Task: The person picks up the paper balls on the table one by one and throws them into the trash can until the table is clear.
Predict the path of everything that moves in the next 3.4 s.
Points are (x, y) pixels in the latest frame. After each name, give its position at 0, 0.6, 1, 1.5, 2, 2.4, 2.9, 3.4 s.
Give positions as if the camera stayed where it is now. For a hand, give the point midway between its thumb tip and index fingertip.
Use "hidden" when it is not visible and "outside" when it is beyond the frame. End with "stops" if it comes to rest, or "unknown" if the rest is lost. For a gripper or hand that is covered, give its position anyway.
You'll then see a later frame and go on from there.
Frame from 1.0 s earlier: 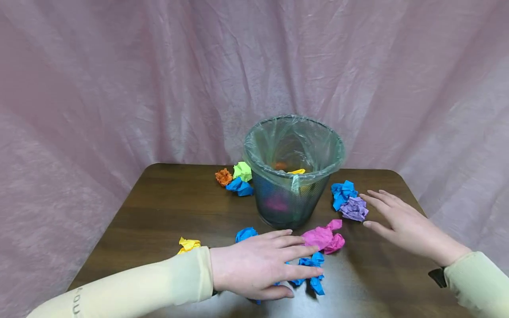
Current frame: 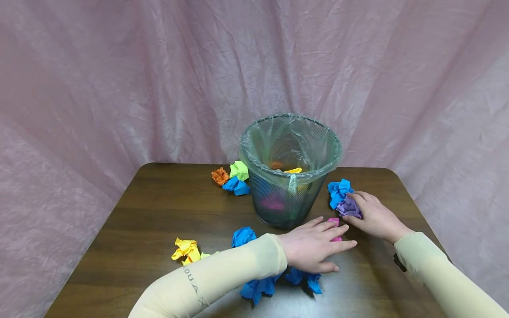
purple paper ball: (348, 208) (357, 218) (359, 223) (359, 226) (366, 216) (376, 206) (379, 188) (378, 162)
right hand: (342, 206) (347, 216) (350, 221) (354, 226) (359, 217) (370, 206) (376, 187) (374, 160)

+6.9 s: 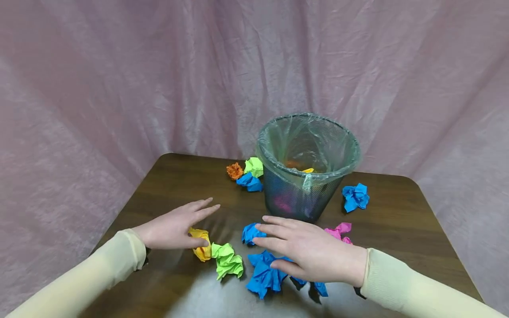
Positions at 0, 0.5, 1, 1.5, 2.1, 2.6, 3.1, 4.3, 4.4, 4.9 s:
yellow paper ball: (200, 245) (200, 245) (199, 242) (195, 235) (193, 227) (193, 224) (191, 224) (188, 209) (188, 205) (192, 185)
left hand: (214, 223) (210, 244) (208, 238) (202, 231) (195, 230) (195, 226) (196, 227) (194, 214) (193, 211) (198, 192)
right hand: (260, 254) (242, 255) unknown

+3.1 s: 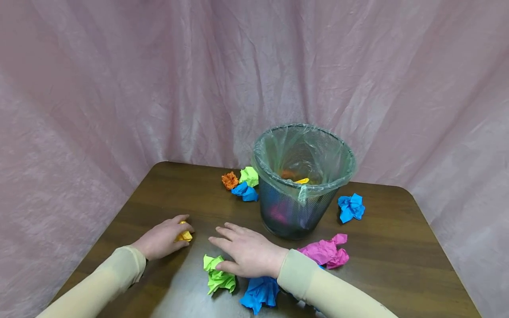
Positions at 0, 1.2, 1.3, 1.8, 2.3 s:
yellow paper ball: (185, 235) (181, 219) (181, 216) (185, 196) (201, 176)
left hand: (190, 237) (187, 223) (187, 220) (192, 201) (206, 184)
right hand: (211, 252) (205, 247) (205, 246) (204, 238) (216, 230)

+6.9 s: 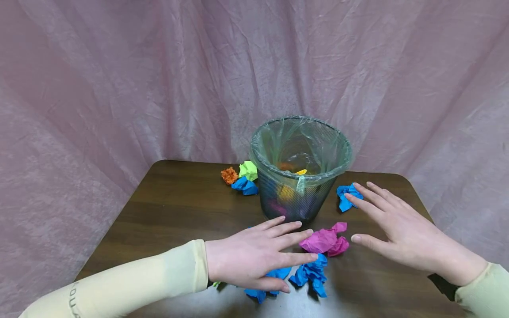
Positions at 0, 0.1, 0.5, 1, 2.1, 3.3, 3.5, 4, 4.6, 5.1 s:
blue paper ball: (348, 197) (348, 197) (348, 197) (348, 197) (345, 196) (347, 203) (347, 203) (351, 208) (374, 200) (395, 184)
right hand: (346, 216) (347, 216) (349, 209) (348, 200) (336, 194) (340, 201) (342, 203) (346, 207) (367, 202) (388, 183)

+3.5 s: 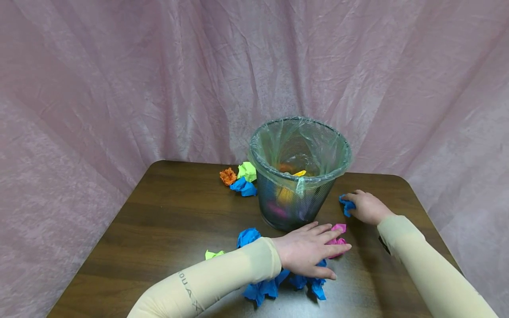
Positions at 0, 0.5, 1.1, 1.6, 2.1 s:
blue paper ball: (347, 205) (351, 210) (373, 201) (395, 186) (406, 163)
right hand: (341, 204) (345, 209) (367, 203) (387, 185) (393, 162)

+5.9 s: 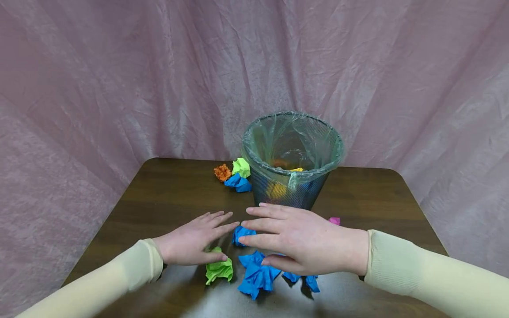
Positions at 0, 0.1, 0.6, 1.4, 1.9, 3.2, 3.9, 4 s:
green paper ball: (219, 268) (219, 268) (222, 270) (215, 262) (210, 262) (204, 235) (199, 193) (199, 187)
left hand: (231, 239) (231, 247) (230, 271) (219, 263) (210, 262) (205, 235) (202, 194) (202, 188)
right hand: (251, 251) (251, 256) (252, 261) (248, 262) (244, 257) (236, 254) (242, 248) (246, 242)

